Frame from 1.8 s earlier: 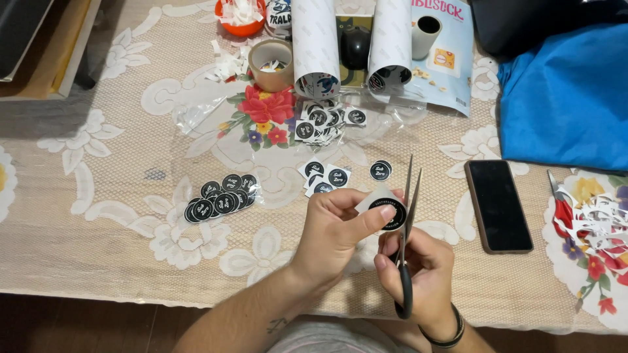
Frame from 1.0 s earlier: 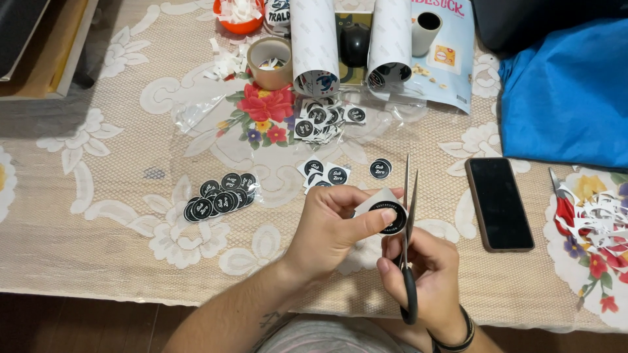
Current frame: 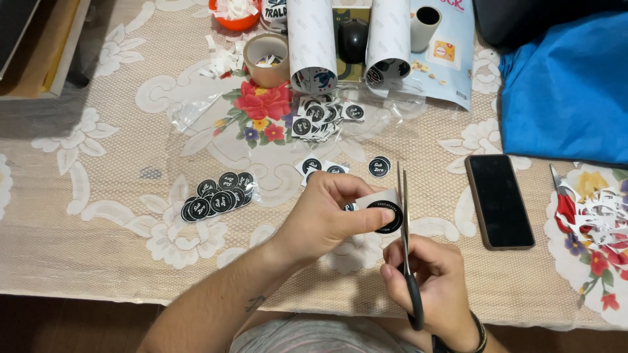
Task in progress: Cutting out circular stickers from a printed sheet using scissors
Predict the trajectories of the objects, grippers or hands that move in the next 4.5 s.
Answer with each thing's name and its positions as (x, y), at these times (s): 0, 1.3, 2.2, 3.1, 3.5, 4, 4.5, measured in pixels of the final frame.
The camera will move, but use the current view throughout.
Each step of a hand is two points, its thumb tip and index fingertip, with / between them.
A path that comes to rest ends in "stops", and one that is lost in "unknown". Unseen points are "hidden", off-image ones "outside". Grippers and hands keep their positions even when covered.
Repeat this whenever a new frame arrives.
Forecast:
black-handled scissors: (405, 253) (408, 250) (409, 254) (405, 250) (400, 247) (399, 240) (401, 242)
left hand: (393, 215)/(385, 215) (394, 218)/(395, 215) (394, 221)/(378, 226) (391, 215)/(395, 209) (389, 212)/(387, 211) (393, 211)/(391, 226) (396, 213)/(393, 227)
right hand: (381, 265)/(392, 269) (381, 263)/(394, 267) (388, 268)/(398, 276) (378, 260)/(393, 272) (373, 259)/(387, 265) (373, 249)/(385, 252) (374, 250)/(389, 260)

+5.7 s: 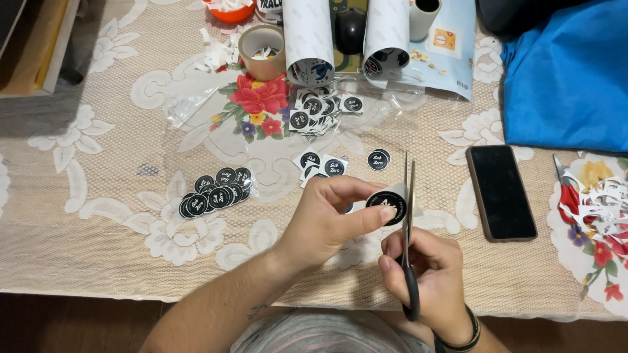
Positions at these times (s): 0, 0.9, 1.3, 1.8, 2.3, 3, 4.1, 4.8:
black-handled scissors: (406, 243) (401, 239) (403, 240) (405, 244) (406, 248) (406, 245) (408, 250) (407, 257)
round black Sub Zero sticker: (387, 208) (384, 208) (385, 208) (384, 209) (382, 211) (385, 214) (385, 218) (381, 221)
left hand: (391, 211)/(393, 199) (396, 207)/(394, 223) (398, 209)/(390, 232) (394, 211)/(394, 208) (394, 215)/(389, 214) (394, 212)/(393, 214) (395, 217)/(391, 219) (391, 223)/(387, 223)
right hand: (379, 257)/(392, 263) (373, 250)/(385, 252) (375, 251)/(388, 257) (378, 254)/(392, 262) (380, 260)/(392, 266) (376, 257)/(389, 260) (381, 260)/(393, 266) (385, 268)/(394, 276)

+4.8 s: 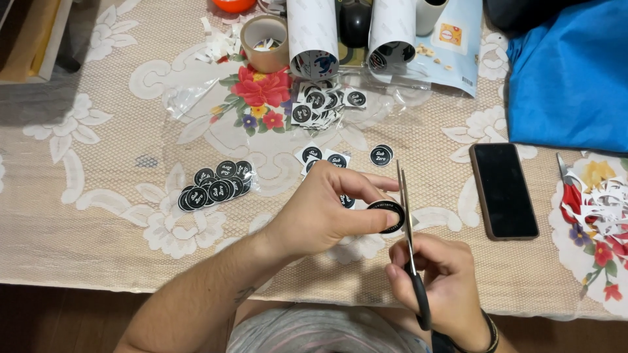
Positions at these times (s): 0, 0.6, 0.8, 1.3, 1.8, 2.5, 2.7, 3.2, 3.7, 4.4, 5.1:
black-handled scissors: (410, 252) (412, 256) (411, 251) (407, 250) (406, 244) (405, 243) (406, 244) (405, 244) (418, 216) outside (431, 176)
round black Sub Zero sticker: (386, 216) (388, 218) (390, 212) (385, 215) (383, 214) (382, 214) (382, 214) (379, 210) (381, 205) (382, 155) (381, 156)
left hand: (396, 218)/(392, 217) (395, 225)/(397, 217) (397, 215)/(400, 219) (395, 216)/(370, 230) (398, 220)/(392, 248) (393, 219)/(387, 239) (394, 218)/(382, 237) (390, 214)/(370, 227) (390, 207)/(378, 224) (388, 162)/(378, 149) (343, 212)/(346, 190)
right hand: (387, 263)/(397, 271) (388, 268)/(402, 278) (384, 265)/(398, 273) (380, 264)/(392, 266) (376, 257)/(389, 260) (378, 257)/(391, 260) (379, 257)/(392, 262) (380, 256)/(391, 263) (380, 233)/(403, 233) outside (404, 191)/(415, 183)

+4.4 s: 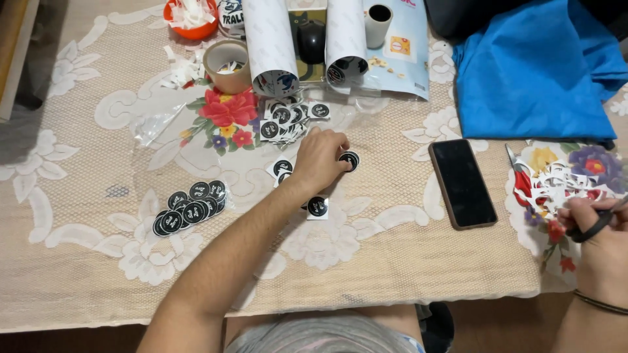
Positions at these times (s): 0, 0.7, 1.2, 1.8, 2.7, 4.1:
black-handled scissors: (603, 218) (391, 176) (358, 197) (367, 198) (352, 228) (355, 231)
round black Sub Zero sticker on white backing: (317, 207) (314, 208) (325, 212) (315, 180) (291, 201) (300, 201)
left hand: (355, 167)/(345, 155) (317, 219)/(317, 197) (336, 224)/(331, 203) (338, 180)/(326, 198) (335, 199)/(328, 220) (337, 201)/(326, 210)
right hand: (575, 197)/(596, 205) (368, 193)/(378, 184) (338, 221)/(348, 210) (336, 223)/(351, 213) (322, 246)/(338, 248) (327, 248)/(345, 254)

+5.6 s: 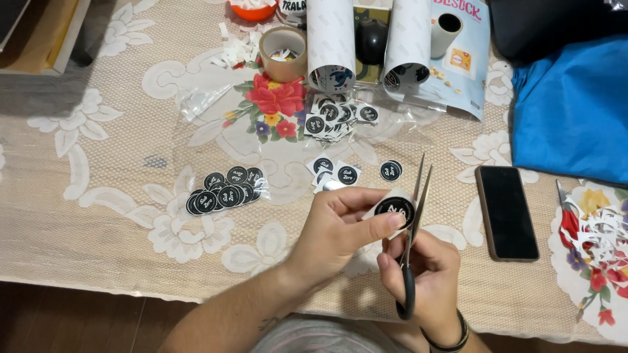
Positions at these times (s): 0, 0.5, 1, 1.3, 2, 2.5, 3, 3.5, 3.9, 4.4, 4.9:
black-handled scissors: (408, 244) (403, 245) (404, 244) (405, 245) (409, 245) (409, 250) (409, 253) (409, 257) (409, 264) (411, 256) (406, 251)
round black Sub Zero sticker on white backing: (394, 214) (389, 215) (390, 219) (389, 218) (391, 215) (389, 216) (387, 216) (381, 218) (377, 225) (388, 221) (391, 221)
left hand: (402, 221)/(405, 215) (401, 214)/(402, 224) (401, 217)/(401, 226) (400, 217)/(398, 231) (407, 217)/(402, 236) (400, 219)/(400, 212) (398, 220)/(397, 213) (395, 222)/(394, 217) (386, 231)/(402, 225) (399, 239)/(388, 231) (396, 221)/(395, 223)
right hand: (378, 253)/(394, 266) (375, 253)/(388, 264) (377, 254)/(389, 259) (377, 254)/(389, 261) (381, 256)/(397, 267) (384, 261)/(396, 267) (383, 263)/(397, 274) (385, 268)/(401, 281) (388, 280)/(402, 291) (386, 270)/(399, 280) (380, 265)/(394, 274)

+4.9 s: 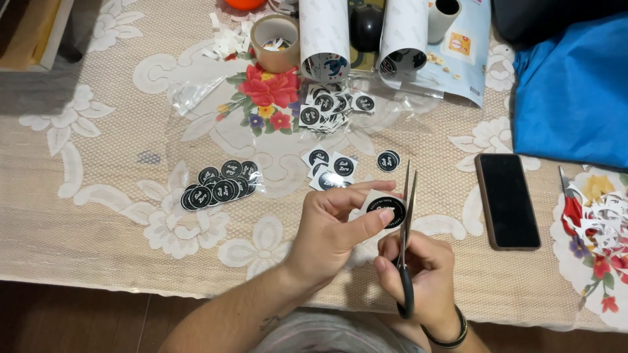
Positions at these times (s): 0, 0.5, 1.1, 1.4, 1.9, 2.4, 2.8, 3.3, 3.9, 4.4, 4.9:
black-handled scissors: (403, 243) (406, 240) (407, 244) (407, 246) (407, 249) (406, 254) (405, 255) (409, 256) (405, 262) (405, 254) (403, 253)
round black Sub Zero sticker on white backing: (386, 213) (389, 212) (389, 213) (387, 213) (385, 214) (382, 225) (381, 224) (382, 224) (381, 232) (386, 221) (385, 224)
left hand: (391, 213)/(390, 215) (394, 212)/(392, 215) (393, 213)/(389, 216) (393, 215)/(385, 218) (392, 215)/(388, 216) (388, 227)/(383, 226) (387, 226)/(378, 225) (387, 226)/(376, 225) (386, 241)/(403, 236) (393, 220)/(398, 223) (396, 223)/(394, 241)
right hand: (376, 258)/(391, 266) (377, 250)/(391, 258) (379, 254)/(394, 263) (381, 257)/(395, 265) (381, 259)/(393, 267) (380, 263)/(392, 272) (381, 264)/(396, 275) (385, 268)/(398, 279) (381, 274)/(392, 284) (376, 262)/(390, 272) (376, 263)/(389, 272)

